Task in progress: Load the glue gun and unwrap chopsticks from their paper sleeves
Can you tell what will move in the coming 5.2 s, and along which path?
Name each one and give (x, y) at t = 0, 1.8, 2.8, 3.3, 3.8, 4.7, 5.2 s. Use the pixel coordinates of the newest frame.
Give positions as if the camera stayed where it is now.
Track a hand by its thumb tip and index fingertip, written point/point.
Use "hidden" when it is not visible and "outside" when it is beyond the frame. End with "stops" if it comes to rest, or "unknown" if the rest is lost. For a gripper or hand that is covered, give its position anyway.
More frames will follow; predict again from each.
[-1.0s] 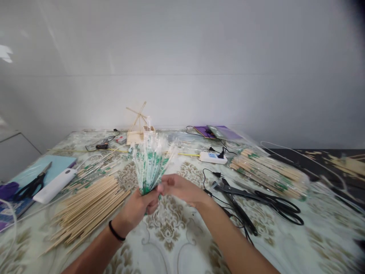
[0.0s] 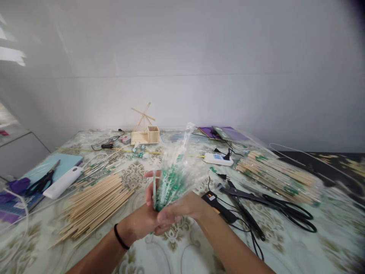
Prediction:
bundle of clear and green chopstick wrappers: (171, 181) (146, 192) (150, 205) (151, 209) (155, 206) (159, 199) (158, 198)
left hand: (183, 221)/(163, 219) (153, 180)/(146, 200) (157, 201)/(155, 199) unknown

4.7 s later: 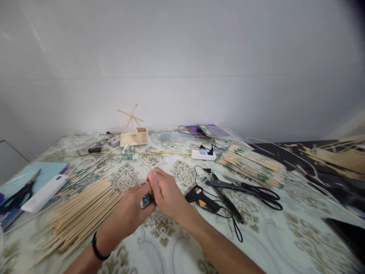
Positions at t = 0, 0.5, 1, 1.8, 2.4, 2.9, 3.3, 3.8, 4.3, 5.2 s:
bundle of clear and green chopstick wrappers: (149, 198) (147, 198) (159, 225) (152, 198) (146, 191) (124, 166) (138, 168) (136, 167) (140, 179) (139, 194)
left hand: (153, 201)/(154, 202) (147, 202)/(146, 208) (165, 243)/(151, 246) (157, 207)/(154, 202) (150, 196)/(144, 186) (124, 171)/(117, 169) (136, 179)/(129, 175) (134, 176)/(127, 168) (144, 188)/(140, 198) (142, 181)/(135, 184)
right hand: (150, 175)/(150, 189) (134, 203)/(135, 188) (151, 266)/(142, 248) (144, 187)/(149, 185) (142, 200)/(149, 193) (133, 193)/(137, 186) (141, 180)/(148, 178) (137, 185)/(146, 180) (143, 186)/(146, 188) (146, 201)/(142, 203)

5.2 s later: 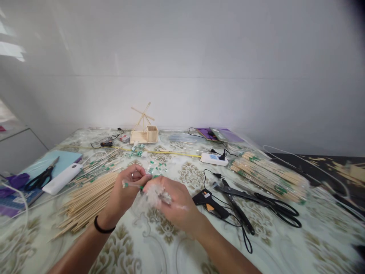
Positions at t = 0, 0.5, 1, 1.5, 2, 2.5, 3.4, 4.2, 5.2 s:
bundle of clear and green chopstick wrappers: (149, 189) (163, 179) (145, 195) (160, 179) (162, 178) (158, 178) (159, 187) (157, 181) (167, 177)
left hand: (153, 176)/(145, 179) (159, 186)/(159, 190) (151, 194)/(148, 197) (157, 188)/(155, 193) (156, 188)/(157, 178) (157, 189)/(160, 193) (158, 193)/(168, 182) (152, 184)/(155, 171) (158, 181)/(163, 176)
right hand: (155, 196)/(152, 197) (164, 175)/(170, 179) (152, 199)/(145, 199) (159, 182)/(161, 183) (158, 176)/(170, 179) (158, 182)/(168, 182) (159, 181)/(154, 184) (159, 185)/(155, 183) (170, 182)/(169, 182)

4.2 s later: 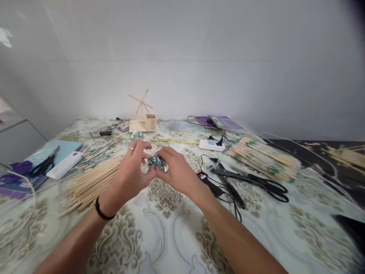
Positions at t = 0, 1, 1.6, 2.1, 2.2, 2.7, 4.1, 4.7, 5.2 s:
bundle of clear and green chopstick wrappers: (155, 162) (164, 158) (156, 161) (155, 178) (156, 178) (162, 181) (159, 178) (162, 182) (165, 184)
left hand: (150, 165)/(152, 152) (156, 162)/(160, 158) (149, 161)/(150, 161) (153, 187)/(153, 175) (156, 188)/(154, 176) (162, 180)/(159, 177) (158, 177)/(157, 168) (160, 176)/(162, 172) (163, 182)/(165, 179)
right hand: (157, 166)/(153, 164) (167, 162)/(166, 162) (161, 165)/(157, 168) (160, 179)/(158, 177) (160, 179)/(158, 168) (167, 179)/(164, 175) (160, 181)/(161, 170) (162, 186)/(161, 170) (168, 183)/(167, 179)

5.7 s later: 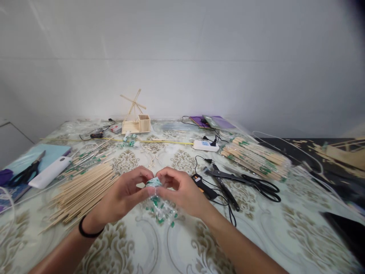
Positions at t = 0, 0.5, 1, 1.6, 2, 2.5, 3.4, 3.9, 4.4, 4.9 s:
bundle of clear and green chopstick wrappers: (156, 192) (155, 192) (153, 191) (152, 185) (157, 189) (154, 188) (149, 186) (153, 190) (158, 189) (158, 187)
right hand: (154, 189)/(157, 184) (152, 195)/(156, 187) (157, 192)/(163, 185) (161, 183)/(162, 168) (158, 189)/(160, 174) (154, 184)/(155, 172) (156, 183)/(153, 162) (151, 195)/(161, 175) (154, 192)/(160, 177) (158, 190)/(160, 173)

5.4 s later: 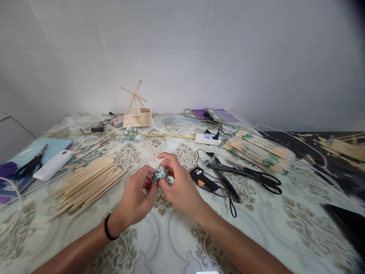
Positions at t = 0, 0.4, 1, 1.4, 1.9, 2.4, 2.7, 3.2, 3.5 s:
bundle of clear and green chopstick wrappers: (160, 175) (158, 176) (162, 180) (152, 214) (147, 228) (148, 190) (148, 188) (159, 169) (163, 202)
left hand: (158, 181)/(159, 179) (157, 182)/(160, 180) (160, 191)/(165, 178) (151, 219)/(154, 209) (147, 235)/(138, 228) (121, 184)/(119, 193) (120, 184)/(117, 194) (122, 186)/(120, 195) (124, 190)/(123, 197)
right hand: (163, 179)/(155, 159) (164, 178)/(152, 169) (167, 179)/(158, 176) (156, 214)/(152, 210) (147, 237)/(138, 222) (155, 188)/(144, 192) (155, 191)/(144, 191) (166, 170)/(156, 171) (171, 198)/(164, 207)

